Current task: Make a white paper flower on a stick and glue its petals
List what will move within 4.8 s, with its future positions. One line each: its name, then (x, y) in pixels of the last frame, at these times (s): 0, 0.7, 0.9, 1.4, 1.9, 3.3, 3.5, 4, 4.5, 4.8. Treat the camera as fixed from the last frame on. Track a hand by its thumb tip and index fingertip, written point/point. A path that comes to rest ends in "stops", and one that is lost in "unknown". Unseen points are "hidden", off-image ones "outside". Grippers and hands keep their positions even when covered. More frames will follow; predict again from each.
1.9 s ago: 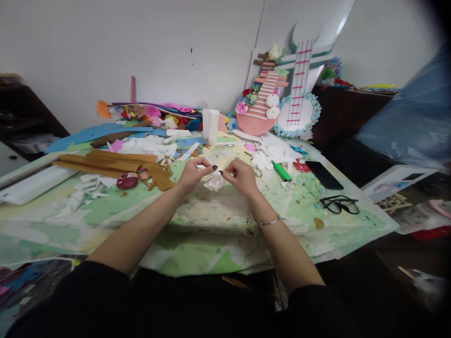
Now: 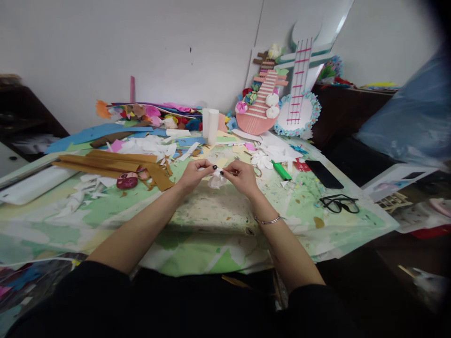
white paper flower: (216, 179) (216, 181) (217, 181) (217, 181) (217, 181) (216, 183) (217, 182) (217, 181) (216, 179) (216, 169)
left hand: (218, 168)/(213, 172) (219, 169)/(212, 172) (219, 169)/(213, 173) (220, 171)/(212, 173) (220, 171)/(212, 173) (220, 172)/(213, 174) (220, 172)/(213, 174) (220, 170)/(213, 173) (219, 169)/(212, 172) (219, 161)/(212, 162)
right hand: (222, 171)/(225, 174) (222, 173)/(225, 175) (222, 173)/(225, 175) (222, 173)/(225, 176) (222, 174)/(227, 176) (222, 175)/(220, 175) (223, 175)/(221, 176) (225, 174)/(223, 177) (224, 173)/(217, 169) (224, 164)/(217, 160)

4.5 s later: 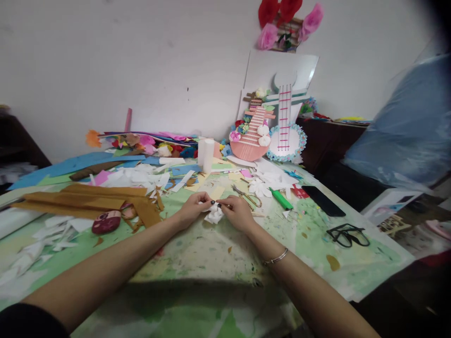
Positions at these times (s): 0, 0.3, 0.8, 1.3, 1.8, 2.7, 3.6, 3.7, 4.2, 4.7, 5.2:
white paper flower: (214, 213) (213, 201) (212, 192) (213, 189) (212, 190) (213, 191) (212, 184) (213, 183) (208, 180) (213, 188) (215, 190)
thin wooden stick: (222, 203) (221, 194) (220, 185) (219, 182) (221, 185) (222, 186) (223, 183) (224, 182) (221, 180) (227, 176) (220, 179)
left hand: (217, 203)/(210, 206) (217, 193)/(209, 194) (215, 185)/(208, 186) (215, 182)/(208, 182) (214, 182)/(208, 184) (215, 183)/(209, 185) (209, 179)/(210, 174) (208, 183)/(210, 174) (207, 177)/(207, 173) (213, 183)/(211, 177) (220, 185)/(218, 182)
right hand: (222, 205)/(214, 201) (222, 195)/(214, 190) (220, 188)/(214, 183) (219, 183)/(213, 180) (220, 185)/(215, 184) (221, 187)/(226, 189) (223, 183)/(227, 187) (224, 182)/(227, 187) (226, 182)/(226, 186) (225, 180)/(227, 184) (220, 186)/(221, 186)

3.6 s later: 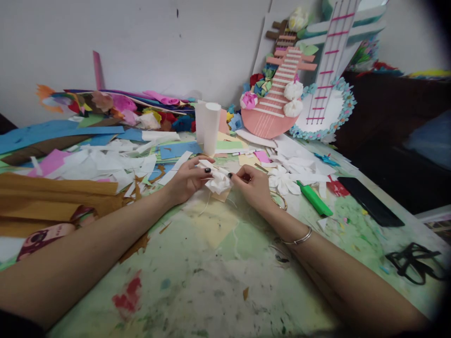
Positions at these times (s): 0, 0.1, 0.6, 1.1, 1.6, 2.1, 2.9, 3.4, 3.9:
white paper flower: (217, 179) (218, 177) (210, 172) (218, 184) (221, 188) (220, 188) (219, 192) (219, 194) (214, 194)
thin wooden stick: (234, 176) (235, 175) (230, 172) (240, 165) (229, 171) (229, 173) (228, 174) stops
left hand: (212, 173)/(213, 163) (211, 179)/(214, 162) (209, 168)/(209, 161) (218, 179)/(215, 166) (229, 184)/(226, 175) (225, 178)/(223, 176) (225, 187)/(223, 178) (226, 185)/(223, 177) (221, 186)/(222, 174)
right hand: (234, 177)/(238, 183) (235, 175)/(238, 182) (238, 174)/(237, 180) (237, 173)/(239, 177) (229, 181)/(230, 181) (231, 182)/(233, 184) (228, 179)/(234, 182) (228, 179)/(236, 184) (237, 176)/(226, 170)

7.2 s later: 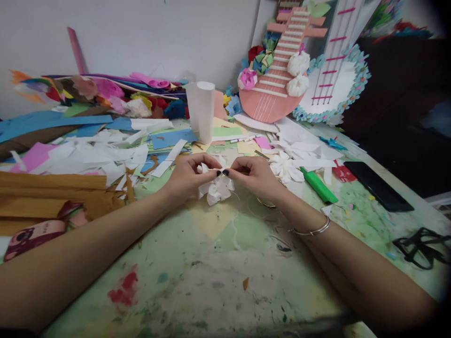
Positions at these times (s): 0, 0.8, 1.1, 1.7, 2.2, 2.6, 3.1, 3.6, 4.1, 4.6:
white paper flower: (216, 184) (212, 177) (212, 178) (211, 176) (211, 177) (211, 176) stops
left hand: (223, 173)/(219, 168) (221, 175)/(217, 166) (221, 176)/(221, 168) (219, 173)/(221, 167) (219, 173)/(220, 166) (220, 166)/(219, 164) (220, 168)/(220, 165) (219, 170)/(215, 161) (219, 170)/(210, 163) (219, 168)/(207, 164)

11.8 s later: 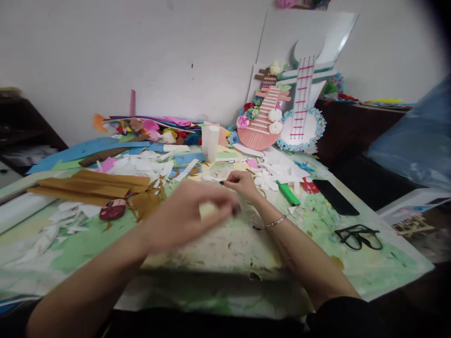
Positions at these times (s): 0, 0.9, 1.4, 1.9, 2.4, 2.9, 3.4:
thin wooden stick: hidden (222, 185) (223, 187) (227, 187) (221, 174) stops
right hand: (221, 181)/(228, 186) (217, 186)/(223, 192) (217, 187)/(217, 191) (226, 190)/(230, 192) (215, 180)/(216, 180) (217, 182)/(218, 182) (220, 181)/(220, 182)

